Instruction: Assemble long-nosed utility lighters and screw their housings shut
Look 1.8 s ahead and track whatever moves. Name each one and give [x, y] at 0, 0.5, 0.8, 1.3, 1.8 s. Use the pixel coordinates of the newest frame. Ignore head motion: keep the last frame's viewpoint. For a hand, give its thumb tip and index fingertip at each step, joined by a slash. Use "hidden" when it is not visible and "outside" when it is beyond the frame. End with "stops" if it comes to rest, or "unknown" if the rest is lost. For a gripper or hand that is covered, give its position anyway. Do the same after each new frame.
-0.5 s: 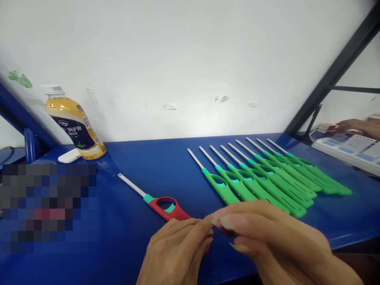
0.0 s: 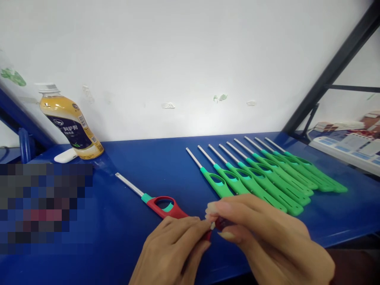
red long-nosed utility lighter: [167, 208] [165, 206] [165, 206] [165, 209] [158, 238]
small screwdriver: [220, 224] [216, 211] [220, 208] [222, 208] [230, 224]
right hand: [223, 225]/[216, 209] [213, 208]/[206, 194] [220, 210]/[212, 190] [219, 210]/[212, 191] [235, 214]/[223, 210]

